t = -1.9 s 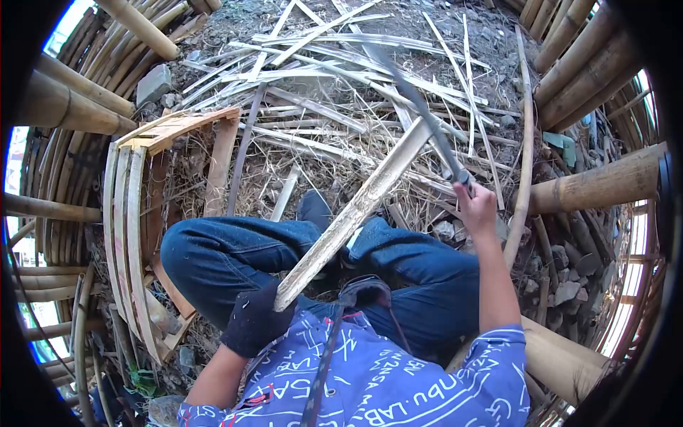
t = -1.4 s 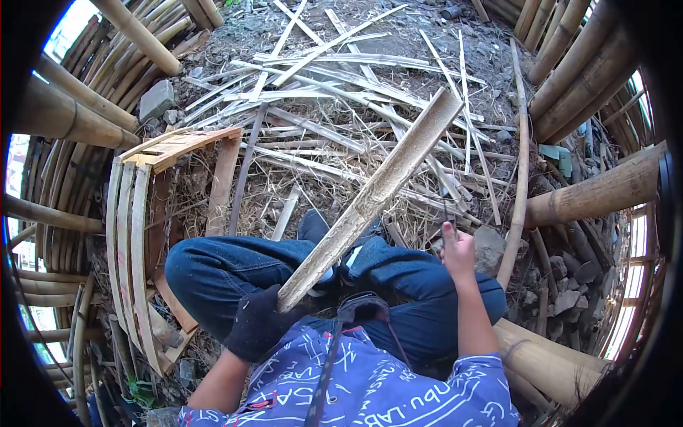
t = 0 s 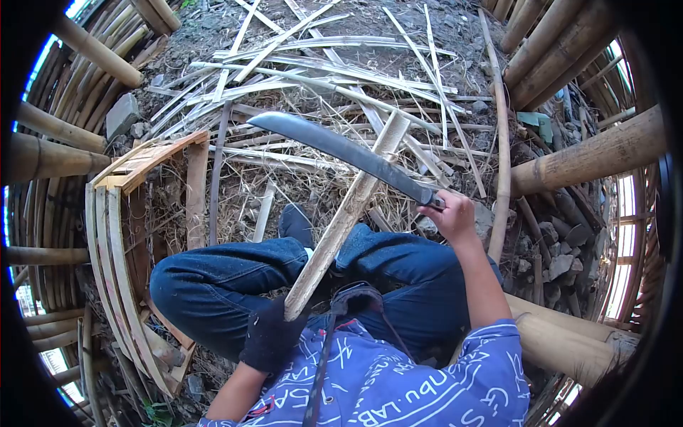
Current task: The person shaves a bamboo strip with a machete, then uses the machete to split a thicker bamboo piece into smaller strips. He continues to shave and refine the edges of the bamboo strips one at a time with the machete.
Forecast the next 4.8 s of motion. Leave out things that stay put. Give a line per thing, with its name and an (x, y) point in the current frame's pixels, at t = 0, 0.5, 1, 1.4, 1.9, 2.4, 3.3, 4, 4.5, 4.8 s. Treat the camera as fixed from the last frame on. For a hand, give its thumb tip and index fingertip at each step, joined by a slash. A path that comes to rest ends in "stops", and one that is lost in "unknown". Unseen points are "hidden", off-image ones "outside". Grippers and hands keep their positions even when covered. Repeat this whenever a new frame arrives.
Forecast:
machete: (357, 157) (357, 136) (370, 131) (354, 152) (463, 130) (351, 151) (351, 176) (342, 166) (384, 126) (386, 141)
pale bamboo strip: (337, 231) (330, 225) (330, 228) (348, 219) (341, 215) (352, 213) (337, 231) (332, 225) (342, 232) (315, 215)
left hand: (308, 308)/(296, 302) (295, 309)/(286, 300) (299, 305)/(282, 301) (302, 324)/(288, 311) (303, 293)/(300, 288) (318, 289)/(306, 298) (302, 288)/(301, 302) (302, 290)/(300, 304) (292, 300)/(289, 320) (280, 285)/(280, 310)
right hand: (415, 206)/(439, 203) (416, 199)/(436, 206) (421, 192)/(440, 199) (413, 207)/(434, 218) (431, 211)/(434, 217) (402, 229)/(424, 224) (408, 213)/(433, 207) (397, 219)/(423, 217) (420, 191)/(437, 198) (419, 196)/(435, 212)

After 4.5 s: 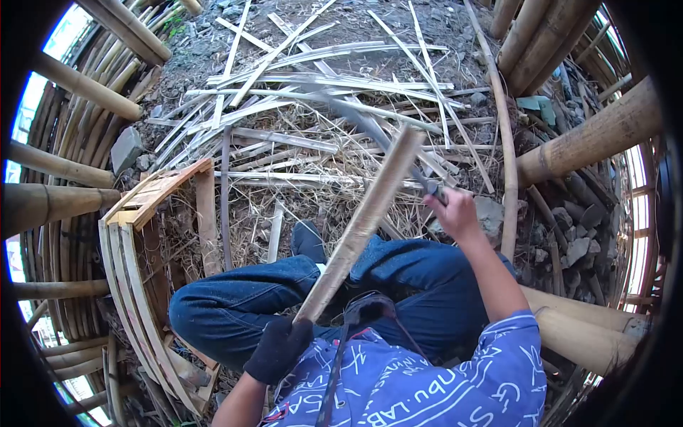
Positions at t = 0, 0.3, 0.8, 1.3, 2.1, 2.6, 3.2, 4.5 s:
machete: (379, 137) (383, 152) (340, 176) (355, 151) (358, 160) (383, 146) (410, 124) (446, 145)
pale bamboo strip: (348, 248) (319, 235) (340, 240) (334, 246) (335, 250) (328, 254) (334, 243) (332, 244)
left hand: (305, 318)/(304, 338) (291, 305)/(294, 329) (306, 310)/(307, 326) (313, 316)/(308, 327) (306, 318)/(307, 332) (305, 327)/(304, 343) (304, 313)/(308, 330) (320, 292)/(323, 316)
right hand: (422, 198)/(441, 202) (422, 203)/(440, 216) (414, 226)/(437, 221) (418, 200)/(440, 198) (422, 214)/(443, 213) (429, 198)/(449, 204) (440, 198)/(451, 215) (447, 230)/(427, 242)

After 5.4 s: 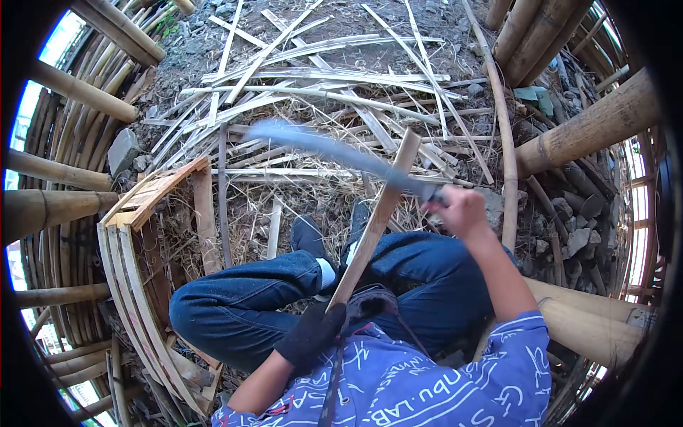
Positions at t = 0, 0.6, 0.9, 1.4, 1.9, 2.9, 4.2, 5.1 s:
machete: (357, 160) (429, 210) (407, 161) (416, 178) (384, 201) (388, 139) (347, 175) (346, 168)
pale bamboo strip: (361, 254) (338, 244) (333, 249) (339, 260) (345, 261) (331, 262) (303, 288) (296, 290)
left hand: (342, 305)/(341, 317) (317, 291)/(323, 321) (325, 275)/(330, 301) (334, 270)/(340, 291) (340, 275)/(342, 293) (319, 296)/(319, 316) (316, 320)/(306, 333) (324, 309)/(308, 315)
right hand: (421, 203)/(448, 202) (412, 217)/(425, 232) (421, 198)/(419, 223) (414, 210)/(421, 221) (401, 239)/(405, 239) (424, 206)/(433, 194) (417, 232)/(417, 207) (408, 237)/(407, 215)

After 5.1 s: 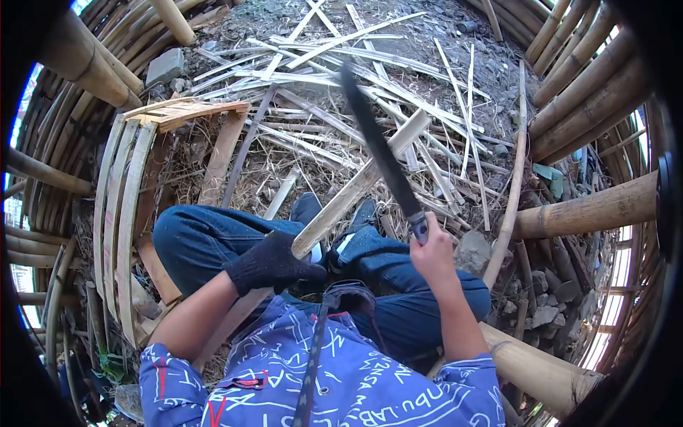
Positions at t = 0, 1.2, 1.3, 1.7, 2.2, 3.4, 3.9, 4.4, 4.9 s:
machete: (384, 158) (359, 162) (371, 159) (407, 133) (515, 164) (538, 156) (550, 128) (524, 159) (467, 175)
pale bamboo strip: (315, 233) (316, 203) (319, 203) (331, 156) (380, 76) (405, 118) (397, 129) stops
left hand: (325, 266)/(305, 270) (329, 265)/(294, 255) (330, 255)/(296, 248) (354, 201)/(313, 203) (388, 79)/(364, 74) (440, 153)/(435, 145) (454, 261)/(465, 259) (399, 193)/(396, 189) (403, 179)/(393, 168)
right hand: (414, 236)/(419, 217) (408, 250)/(413, 229) (409, 247)/(413, 228) (414, 233)/(425, 218) (474, 241)/(483, 230) (507, 213)/(512, 194) (523, 157)/(526, 147) (504, 195)/(507, 187) (455, 207)/(459, 203)

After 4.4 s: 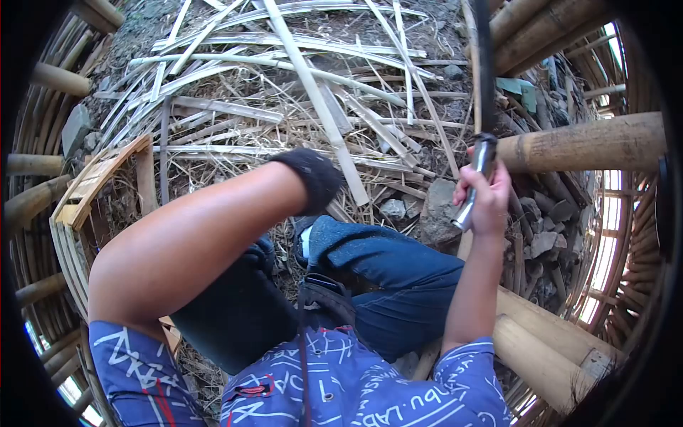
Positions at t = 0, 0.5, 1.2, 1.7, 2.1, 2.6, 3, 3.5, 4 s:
machete: (487, 101) (408, 132) (407, 137) (391, 143) (384, 145) (380, 146) (377, 145) (382, 137) (407, 120)
brown bamboo strip: (164, 160) (164, 160) (164, 160) (168, 246) (168, 254) (175, 254) (186, 253) (145, 227) (142, 262)
left hand: (314, 196)/(312, 189) (317, 172)/(302, 159) (160, 162)/(159, 165) (197, 276)/(180, 275) (188, 273)/(177, 272) (185, 276)/(180, 276) (190, 282)/(192, 288) (176, 273)/(175, 279) (185, 316)/(188, 303)
right hand: (464, 164)/(468, 146) (401, 179)/(407, 170) (398, 186)/(400, 175) (393, 186)/(393, 175) (393, 187)/(393, 180) (389, 188)/(391, 185) (388, 188)/(388, 181) (395, 170)/(393, 179) (412, 167)/(409, 173)

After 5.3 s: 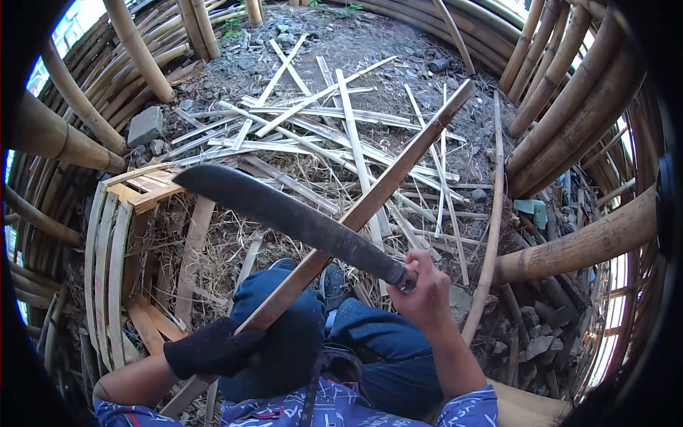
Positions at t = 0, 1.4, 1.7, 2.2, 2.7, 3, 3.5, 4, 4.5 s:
machete: (309, 226) (407, 199) (404, 179) (411, 179) (478, 183) (510, 173) (522, 170) (473, 190) (281, 209)
brown bamboo strip: (336, 237) (335, 271) (367, 229) (373, 234) (337, 290) (328, 297) (342, 297) (330, 275) (353, 251)
left hand: (262, 329)/(247, 357) (290, 337)/(278, 356) (285, 338)/(278, 351) (285, 347)/(275, 356) (264, 365)/(254, 370) (250, 366)/(242, 367) (240, 383)/(232, 380) (290, 343)/(286, 359) (315, 334)/(315, 331)
right hand: (389, 275)/(406, 261) (341, 274)/(349, 280) (340, 280)/(346, 285) (343, 285)/(352, 288) (425, 226)/(434, 226) (465, 198)/(474, 199) (488, 182)/(491, 189) (406, 278)/(412, 281) (345, 321)/(350, 302)

